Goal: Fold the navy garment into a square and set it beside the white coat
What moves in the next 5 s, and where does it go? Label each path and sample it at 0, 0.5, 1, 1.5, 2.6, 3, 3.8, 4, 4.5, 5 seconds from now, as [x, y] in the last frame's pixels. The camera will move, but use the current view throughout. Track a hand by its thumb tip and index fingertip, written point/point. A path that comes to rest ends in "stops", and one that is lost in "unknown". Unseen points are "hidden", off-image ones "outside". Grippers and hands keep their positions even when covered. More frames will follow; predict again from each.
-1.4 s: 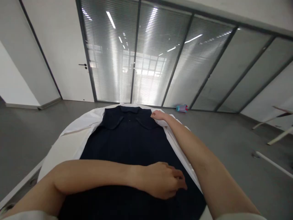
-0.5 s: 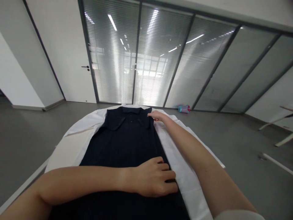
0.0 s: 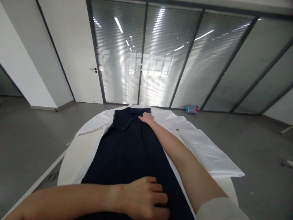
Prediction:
navy polo shirt: [130, 159] [130, 156] [130, 156] [128, 155] [130, 155] [133, 157] [142, 157] [142, 157] [143, 157] [147, 158]
left hand: outside/[166, 212] [165, 214]/[164, 208] [160, 216]/[159, 213] [162, 201]/[171, 191] [120, 118]/[116, 116] [121, 116]/[117, 115] [135, 116]/[135, 112] [136, 115]/[136, 111] [137, 115]/[137, 112] [141, 117]/[140, 118]
right hand: [138, 117]/[143, 116] [142, 113]/[145, 112] [139, 115]/[141, 115] [135, 113]/[141, 111] outside [78, 210]/[90, 211] outside/[145, 215] outside/[143, 217] outside/[149, 219] outside

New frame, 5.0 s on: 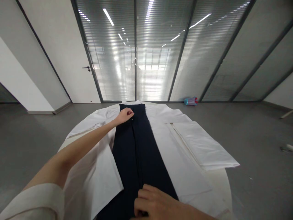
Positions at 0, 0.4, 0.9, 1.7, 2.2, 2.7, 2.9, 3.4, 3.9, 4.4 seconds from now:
navy polo shirt: [138, 156] [136, 160] [136, 163] [136, 163] [136, 163] [136, 163] [136, 163] [136, 164] [134, 138] [134, 140]
left hand: [133, 114]/[132, 115] [102, 153]/[91, 159] [107, 182]/[111, 174] [138, 187]/[150, 166] outside outside outside outside/[123, 219] [118, 143]/[118, 150] [112, 163]/[110, 143]
right hand: outside outside outside outside [176, 219]/outside outside [193, 218]/[168, 209] [186, 202]/[161, 196] [156, 144]/[153, 148] [158, 154]/[158, 143]

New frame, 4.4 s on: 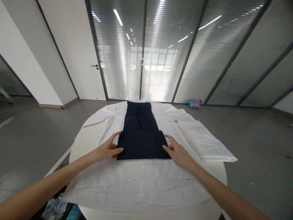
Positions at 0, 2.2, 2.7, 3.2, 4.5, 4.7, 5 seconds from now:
navy polo shirt: [141, 133] [142, 140] [142, 137] stops
left hand: [124, 147]/[121, 133] [133, 102]/[131, 102] [128, 114]/[127, 112] [130, 114]/[131, 115] [133, 115]/[132, 112] [135, 119]/[133, 112] [134, 120]/[131, 114]
right hand: [163, 145]/[163, 136] [146, 103]/[152, 100] [154, 108]/[155, 110] [153, 111]/[157, 107] [151, 120]/[154, 115] stops

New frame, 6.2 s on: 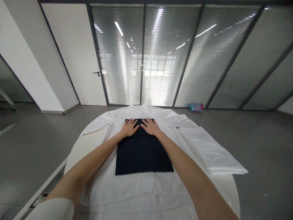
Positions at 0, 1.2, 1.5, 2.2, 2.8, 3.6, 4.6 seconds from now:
navy polo shirt: [143, 147] [142, 146] [142, 146] [144, 153] [144, 155] stops
left hand: [139, 126]/[137, 121] [130, 122]/[129, 119] unknown
right hand: [141, 125]/[143, 120] [149, 122]/[153, 120] [149, 124]/[153, 122] [163, 144]/[161, 140] [164, 170]/[162, 166] [150, 155]/[153, 141] [157, 146]/[157, 138]

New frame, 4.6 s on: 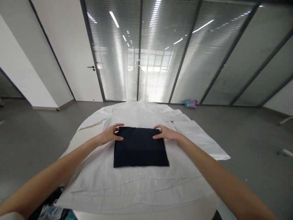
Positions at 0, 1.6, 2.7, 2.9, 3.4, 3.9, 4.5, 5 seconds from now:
navy polo shirt: [141, 147] [204, 137] [202, 137] stops
right hand: [153, 138]/[153, 131] [222, 142]/[229, 136] [183, 117]/[185, 119] [175, 111]/[175, 112] [150, 122]/[151, 118] [150, 125]/[152, 120] stops

